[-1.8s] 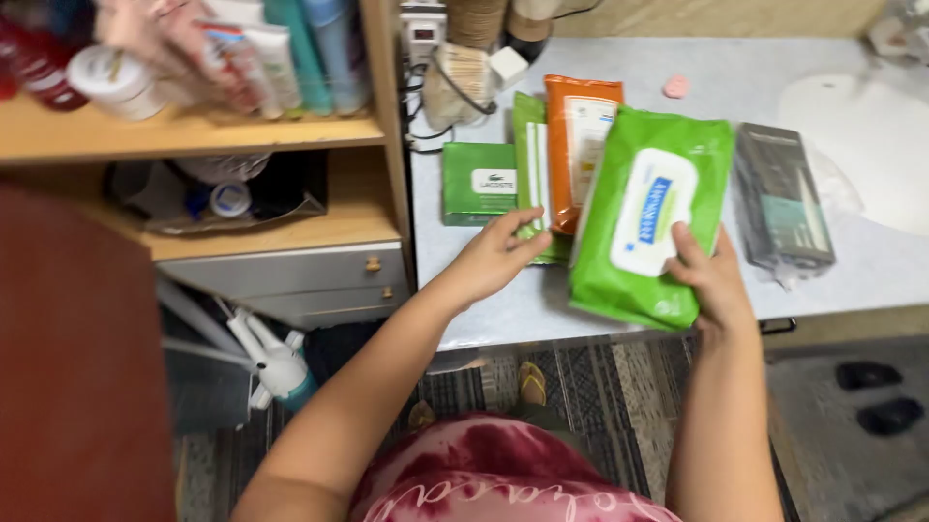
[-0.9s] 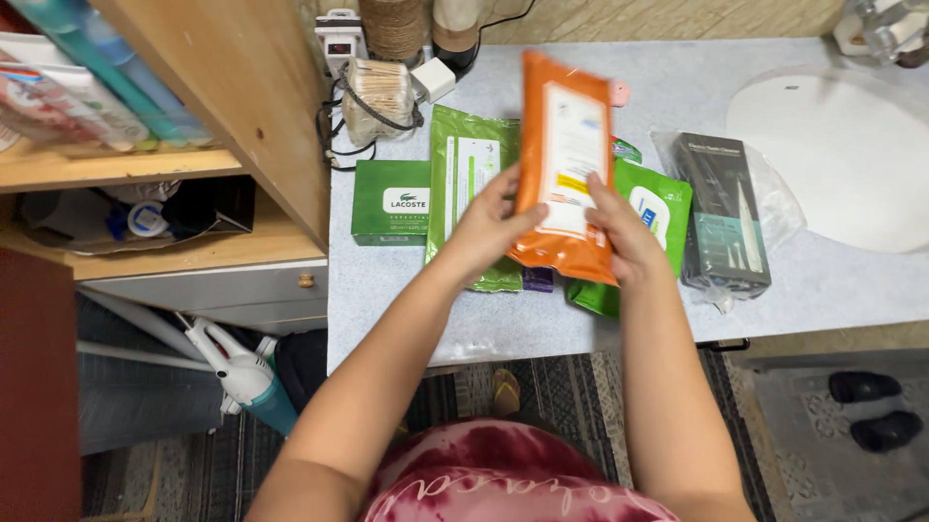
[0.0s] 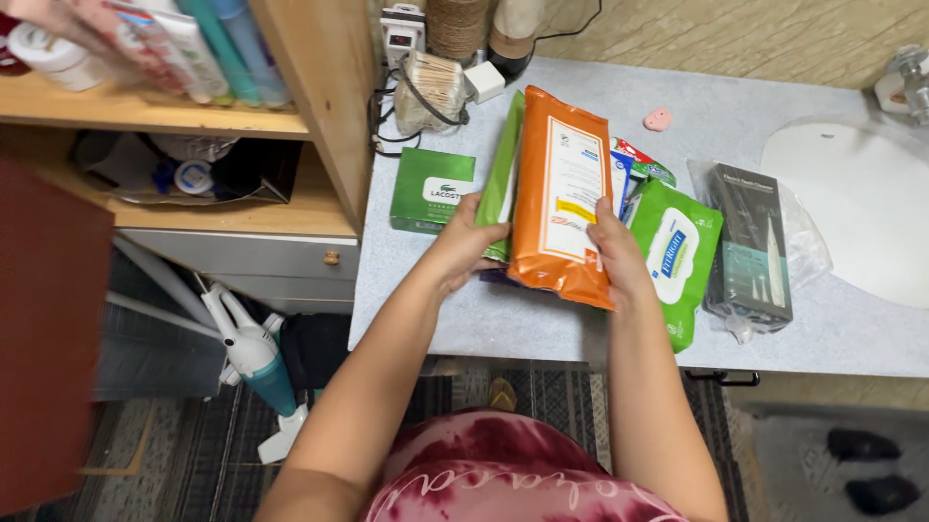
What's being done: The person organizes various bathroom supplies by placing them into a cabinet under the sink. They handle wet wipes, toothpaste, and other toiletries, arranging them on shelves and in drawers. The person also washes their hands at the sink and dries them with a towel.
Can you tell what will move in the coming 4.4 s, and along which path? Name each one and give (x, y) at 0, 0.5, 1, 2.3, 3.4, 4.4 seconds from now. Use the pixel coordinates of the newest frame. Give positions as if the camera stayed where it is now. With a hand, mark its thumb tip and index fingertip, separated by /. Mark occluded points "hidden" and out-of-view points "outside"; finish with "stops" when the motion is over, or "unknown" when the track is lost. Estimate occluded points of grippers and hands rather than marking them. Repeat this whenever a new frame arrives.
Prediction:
orange wipes pack: (562, 196) (390, 293) (267, 267) (302, 190) (322, 191) (306, 183)
light green Select wipes pack: (502, 174) (364, 335) (246, 272) (269, 216) hidden (286, 236)
left hand: (505, 231)/(490, 194) (353, 340)/(354, 278) (265, 305)/(247, 262) (279, 225)/(290, 223) (299, 214)/(294, 215) (291, 229)/(250, 214)
right hand: (603, 204)/(573, 200) (437, 298)/(429, 263) (304, 298)/(339, 240) (319, 244)/(335, 216) (311, 284)/(334, 240) (374, 252)/(369, 231)

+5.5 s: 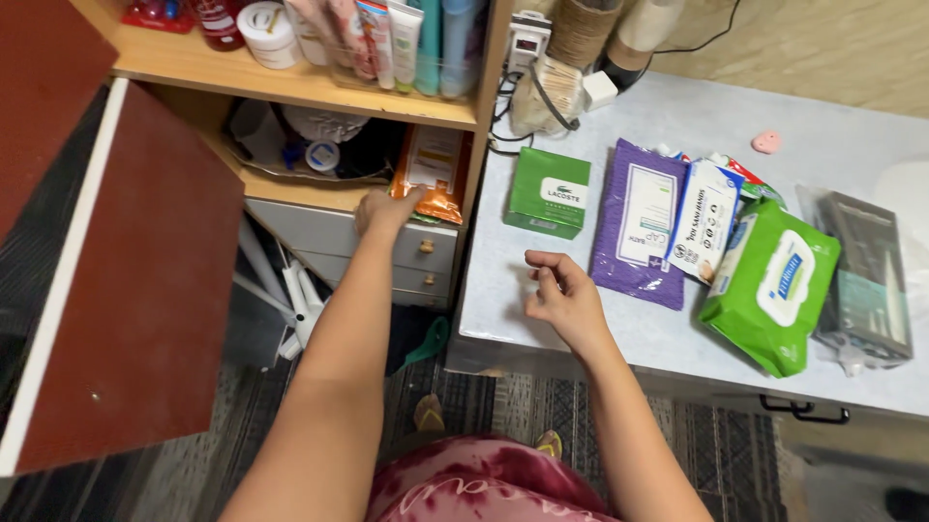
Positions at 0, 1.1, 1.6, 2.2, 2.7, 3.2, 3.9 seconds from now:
bright green FitRight wipes pack: (774, 286) (774, 286) (768, 285) (798, 272) (574, 230) (361, 269) (426, 179)
orange wipes pack: (433, 171) (525, 281) (683, 238) stops
light green Select wipes pack: (430, 219) (490, 228) (634, 197) (626, 212) stops
left hand: (422, 191)/(390, 201) (481, 374)/(464, 288) (663, 301)/(659, 228) (809, 299)/(753, 249) (576, 303)/(538, 248) (308, 320)/(305, 281) (414, 202)/(410, 200)
right hand: (539, 270)/(527, 258) (595, 259)/(655, 214) (786, 292)/(821, 257) (835, 323)/(843, 300) (621, 289)/(643, 254) (407, 322)/(420, 286) (415, 277)/(425, 228)

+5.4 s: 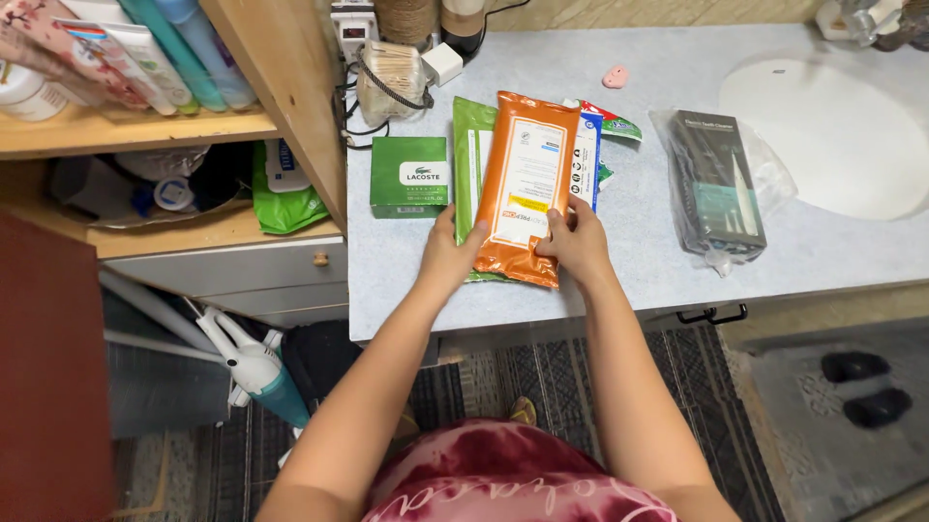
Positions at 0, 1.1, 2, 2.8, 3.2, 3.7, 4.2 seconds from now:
orange wipes pack: (527, 187) (390, 277) (481, 180) (481, 180) (475, 165) (513, 180) (506, 214)
light green Select wipes pack: (470, 174) (327, 262) (257, 227) (322, 179) (245, 175) (288, 177) (275, 177)
left hand: (488, 222)/(458, 204) (348, 291)/(352, 267) (223, 251)/(205, 223) (317, 171)/(307, 146) (291, 205)/(270, 187) (264, 201)/(254, 210) (257, 187)/(242, 178)
right hand: (549, 218)/(559, 205) (446, 256)/(454, 254) (298, 288)/(295, 258) (344, 256)/(340, 231) (453, 213)/(448, 195) (512, 212)/(556, 188) (522, 245)/(525, 224)

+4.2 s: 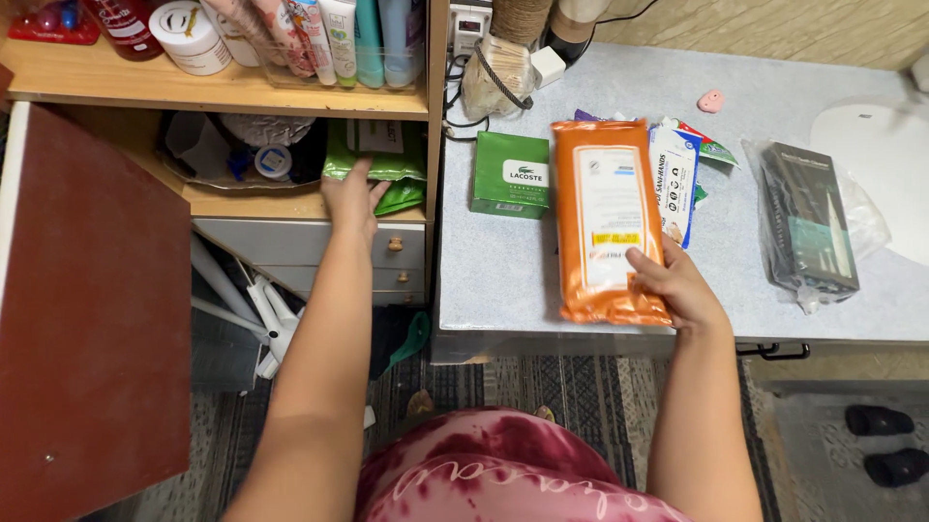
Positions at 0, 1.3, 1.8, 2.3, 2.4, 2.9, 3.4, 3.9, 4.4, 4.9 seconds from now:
bright green FitRight wipes pack: (402, 196) (402, 196) (402, 196) (402, 196) (402, 196) (376, 148) (386, 133) (338, 218) (563, 239) (616, 221)
orange wipes pack: (610, 220) (751, 210) stops
light green Select wipes pack: (377, 151) (697, 210) (697, 204) (687, 211) stops
purple shampoo cap pack: (585, 116) (632, 180) (643, 165) (550, 228) (481, 259) (501, 245) (537, 245) (582, 183) (676, 155) (534, 263)
left hand: (368, 159)/(351, 147) (625, 212)/(586, 169) (637, 194)/(607, 162) (503, 248)/(499, 213) (430, 280)/(428, 248) (377, 176)/(357, 170) (383, 144)/(346, 141) (284, 247)/(246, 241) (524, 263)/(497, 253) (449, 273)/(491, 278)
right hand: (632, 255)/(630, 234) (748, 251)/(763, 215) (711, 251)/(724, 219) (603, 247)/(593, 247) (541, 280)/(530, 273) (534, 258)/(531, 234) (571, 264)/(567, 235) (625, 193)/(607, 187) (734, 170)/(692, 164) (582, 258)/(562, 238)

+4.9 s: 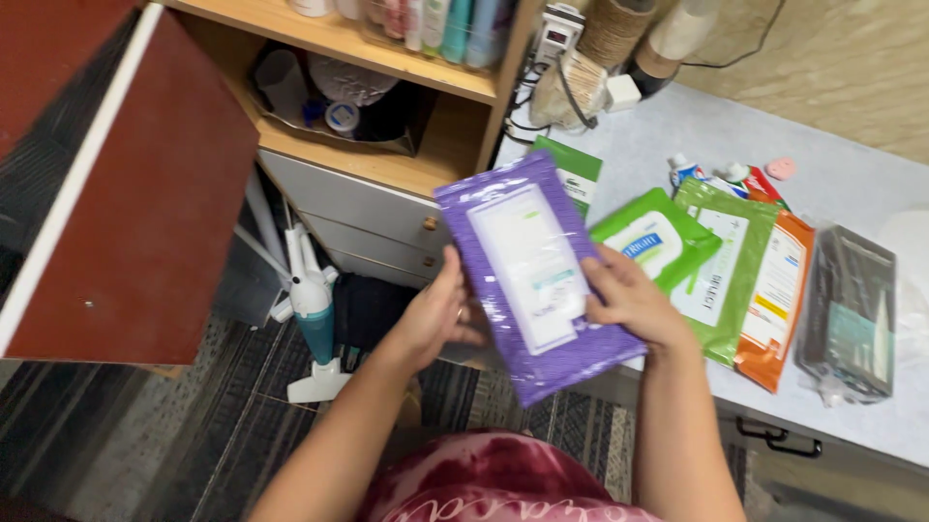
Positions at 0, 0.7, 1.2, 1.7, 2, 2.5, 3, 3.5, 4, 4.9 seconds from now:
orange wipes pack: (777, 297) (777, 297) (777, 297) (777, 297) (762, 296) (852, 286) (584, 252) (381, 192) (435, 170) (434, 167)
purple shampoo cap pack: (534, 273) (426, 154) (430, 154) (447, 153) (447, 153) (447, 153) (447, 153) hidden hidden hidden
left hand: (453, 261)/(492, 280) (412, 172)/(390, 138) (448, 190)/(439, 147) (451, 197)/(452, 195) (667, 281)/(680, 277) (742, 300)/(753, 285) (568, 324)/(576, 292) (376, 223)/(374, 187) (439, 156)/(437, 139) (459, 150)/(448, 129)
right hand: (581, 281)/(568, 258) (436, 248)/(444, 215) (482, 255)/(478, 236) (736, 315)/(741, 302) (744, 333)/(781, 334) (825, 313)/(839, 316) (630, 321)/(620, 291) (417, 238)/(422, 219) (437, 243)/(444, 208) (500, 235)/(497, 214)

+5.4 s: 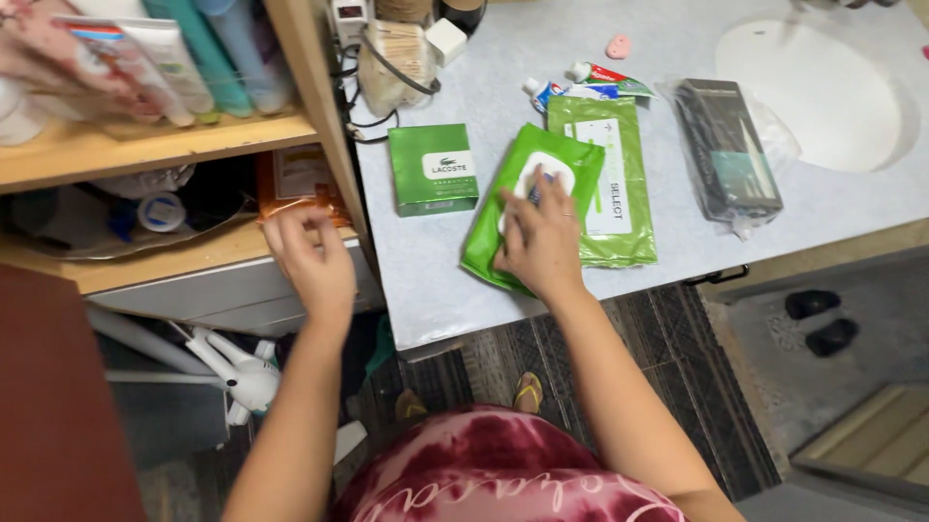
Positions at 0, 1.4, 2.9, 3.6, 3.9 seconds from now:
bright green FitRight wipes pack: (533, 206) (251, 229) (317, 181) (299, 164) (299, 164)
left hand: (330, 227)/(327, 223) (241, 256)/(192, 233) (316, 210)/(294, 144) (537, 233)/(556, 212) (570, 219)/(552, 186)
right hand: (518, 227)/(514, 195) (323, 275)/(305, 218) (374, 248)/(347, 224) (615, 226)/(660, 188) (632, 214)/(630, 192)

